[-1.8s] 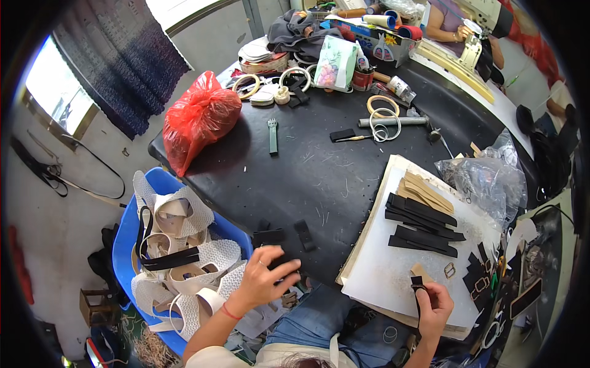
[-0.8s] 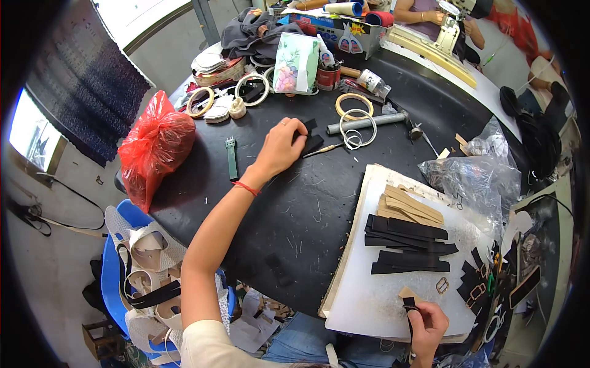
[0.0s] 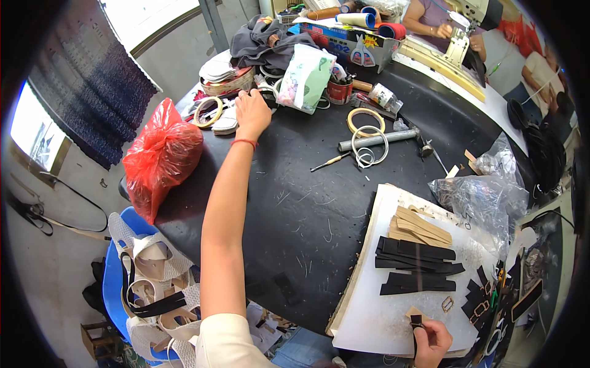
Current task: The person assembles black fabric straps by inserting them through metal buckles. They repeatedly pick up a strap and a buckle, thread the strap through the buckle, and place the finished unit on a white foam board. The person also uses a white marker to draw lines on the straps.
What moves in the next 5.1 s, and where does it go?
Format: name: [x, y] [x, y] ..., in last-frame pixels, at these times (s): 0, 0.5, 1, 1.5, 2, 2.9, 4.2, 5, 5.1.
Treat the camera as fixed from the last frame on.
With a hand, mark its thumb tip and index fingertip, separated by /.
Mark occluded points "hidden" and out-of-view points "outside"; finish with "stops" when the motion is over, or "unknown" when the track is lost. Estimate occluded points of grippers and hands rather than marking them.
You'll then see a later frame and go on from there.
black fabric strap: [416, 329] [416, 329] [414, 326] [405, 348] [407, 342] [404, 317] [404, 343] [408, 345] [408, 347]
bronze metal buckle: [417, 326] [417, 325] [418, 308] [417, 337] [409, 342] [410, 339] [404, 346] stops
black fabric scraps: [267, 98] [267, 94] outside hidden hidden hidden hidden hidden hidden
green tissue pack: [306, 78] [307, 75] [337, 101] stops
left hand: [261, 104]/[255, 94] [255, 98]/[254, 91] outside/[262, 349] [412, 346]/[422, 325] [404, 350]/[416, 334] [411, 346]/[415, 328] [398, 348]/[422, 327] [404, 357]/[414, 337] [406, 359]/[415, 339]
right hand: [418, 329]/[422, 322] [417, 328]/[422, 321] [421, 318]/[422, 313] [426, 345]/[423, 341] [430, 330]/[427, 329] [416, 342]/[416, 336] [419, 340]/[411, 342] [434, 341]/[430, 338] [433, 342]/[428, 340]

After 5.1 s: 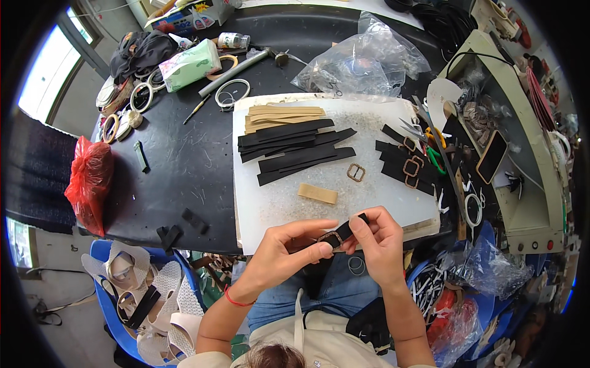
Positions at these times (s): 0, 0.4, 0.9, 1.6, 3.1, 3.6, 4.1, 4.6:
black fabric strap: [336, 236] [336, 235] [410, 179] stops
bronze metal buckle: [331, 240] [333, 239] [415, 180] stops
black fabric strap: hidden hidden [304, 161] [385, 201] [343, 232] [325, 207] [331, 232] [325, 236]
bronze metal buckle: [356, 172] [356, 172] [354, 174] [350, 176] [342, 233] [341, 214] [332, 224] [325, 217]
left hand: [328, 247]/[333, 222] [328, 244]/[333, 222] [275, 172]/[277, 163] [342, 176]/[346, 168] [338, 240]/[341, 207] [327, 232]/[331, 212] [336, 239]/[336, 223] [323, 229]/[323, 215]
right hand: [356, 219]/[354, 220] [362, 217]/[360, 220] [342, 175]/[345, 157] [388, 209]/[385, 194] [369, 198]/[378, 184] [338, 221]/[341, 219] [337, 214]/[345, 213] [332, 235]/[335, 235]

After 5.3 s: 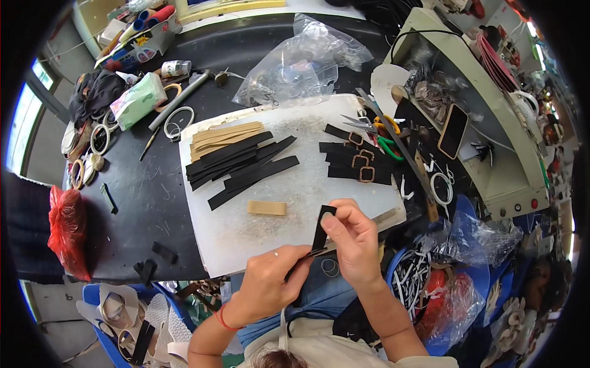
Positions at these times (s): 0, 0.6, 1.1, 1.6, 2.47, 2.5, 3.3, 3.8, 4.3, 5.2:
black fabric strap: [318, 241] [357, 173] [354, 178] stops
bronze metal buckle: [316, 252] [366, 172] [365, 176] stops
small tan rectangular piece: [266, 208] [266, 208] [266, 208] [266, 208] [165, 201] stops
clear plastic bag: [286, 75] [286, 75] [290, 84] [294, 87] [285, 80] stops
black fabric strap: hidden hidden hidden hidden [242, 198] [242, 198] [230, 191] [252, 211] [279, 235] [275, 236]
bronze metal buckle: hidden hidden hidden hidden hidden hidden hidden hidden [263, 240] [251, 232]
left hand: [306, 262]/[309, 250] [272, 183]/[274, 169] [252, 208]/[259, 192] [255, 203]/[259, 185] [196, 206]/[194, 193] [212, 207]/[210, 194] [257, 240]/[247, 218] [241, 275]/[237, 260] [265, 250]/[254, 230] [250, 241]/[250, 226]
right hand: [325, 222]/[323, 218] [368, 174]/[374, 165] [264, 99]/[266, 90] [279, 101]/[272, 91] [279, 218]/[267, 205] [278, 218]/[265, 206] [252, 193]/[240, 185] [258, 213]/[236, 199] [284, 239]/[285, 233] [282, 240]/[287, 235]

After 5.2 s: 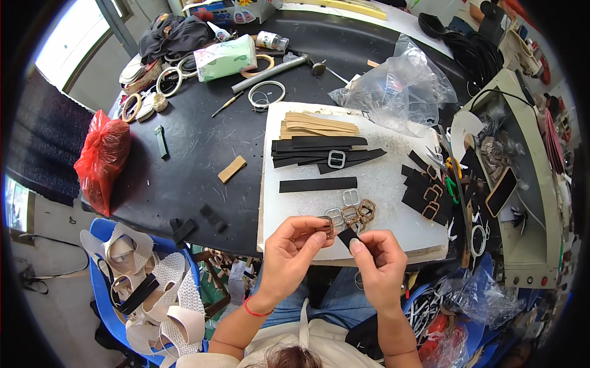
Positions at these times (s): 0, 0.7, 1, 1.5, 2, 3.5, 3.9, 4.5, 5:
black fabric strap: [349, 238] [333, 251] [332, 267] [322, 277] [338, 239] [331, 274] [333, 278] [366, 232] [423, 211]
bronze metal buckle: [325, 227] [340, 232] [343, 241] [337, 261] [338, 240] [333, 264] [337, 270] [376, 237] [428, 213]
black fabric strap: [318, 185] [318, 185] [318, 185] [318, 185] [318, 185] [318, 185] [318, 185] [318, 185] [305, 185]
left hand: [323, 235]/[326, 221] [329, 240]/[334, 223] [327, 249]/[344, 235] [332, 265]/[337, 221] [338, 252]/[341, 230] [327, 273]/[331, 265] [326, 274]/[335, 264] [321, 240]/[321, 224] [301, 223]/[305, 202]
right hand: [352, 243]/[356, 240] [343, 235]/[349, 233] [348, 235]/[347, 230] [343, 270]/[343, 254] [353, 236]/[360, 228] [419, 219]/[411, 212] [354, 260]/[351, 262] [374, 250]/[382, 228] [313, 190]/[311, 181]

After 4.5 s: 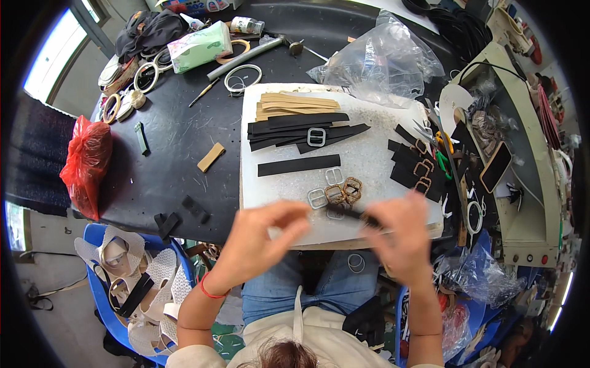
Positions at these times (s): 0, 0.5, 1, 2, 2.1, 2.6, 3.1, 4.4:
black fabric strap: [355, 214] [417, 189] stops
bronze metal buckle: [367, 219] [422, 192] stops
black fabric strap: [299, 165] [287, 166] [296, 188] [318, 213] [322, 211] [316, 220] [331, 208] [323, 229]
bronze metal buckle: hidden hidden [290, 177] [308, 197] [307, 198] [312, 219] [319, 213] [317, 231]
left hand: [307, 225]/[306, 208] [285, 208]/[288, 185] [269, 186]/[273, 167] [296, 209]/[302, 193] [297, 211]/[300, 196] [304, 224]/[305, 206] [308, 222]/[305, 197] [305, 237]/[311, 203]
right hand: [366, 233]/[373, 209] [296, 172]/[293, 163] [306, 188]/[303, 178] [308, 208]/[312, 206] [309, 209]/[315, 206] [320, 226]/[321, 216] [336, 205]/[333, 190] [332, 245]/[348, 204]

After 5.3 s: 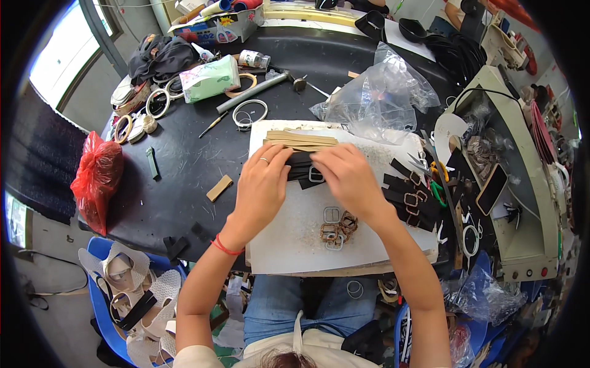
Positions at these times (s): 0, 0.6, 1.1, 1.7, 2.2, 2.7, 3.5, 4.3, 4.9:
black fabric strap: [302, 158] [339, 163] [344, 217] [325, 242] [330, 242] [337, 243] [334, 240] [319, 253] [325, 260]
bronze metal buckle: hidden hidden [302, 224] [309, 224] [315, 237] [326, 246] [316, 234] [320, 242] [320, 262]
black fabric strap: hidden [321, 155] [347, 199] stops
left hand: [284, 164]/[289, 150] [329, 241]/[339, 227] [303, 227]/[301, 210] [302, 222]/[312, 209] [307, 245]/[310, 231] [325, 254]/[324, 233] [316, 248]/[306, 228] [311, 252]/[308, 243] [311, 268]/[312, 252]
right hand: [317, 170]/[317, 160] [346, 174]/[345, 163] [352, 222]/[353, 210] [326, 243]/[328, 236] [326, 243]/[336, 231] [332, 247]/[336, 234] [354, 224]/[344, 234] [330, 246]/[327, 258] [350, 240]/[344, 238]

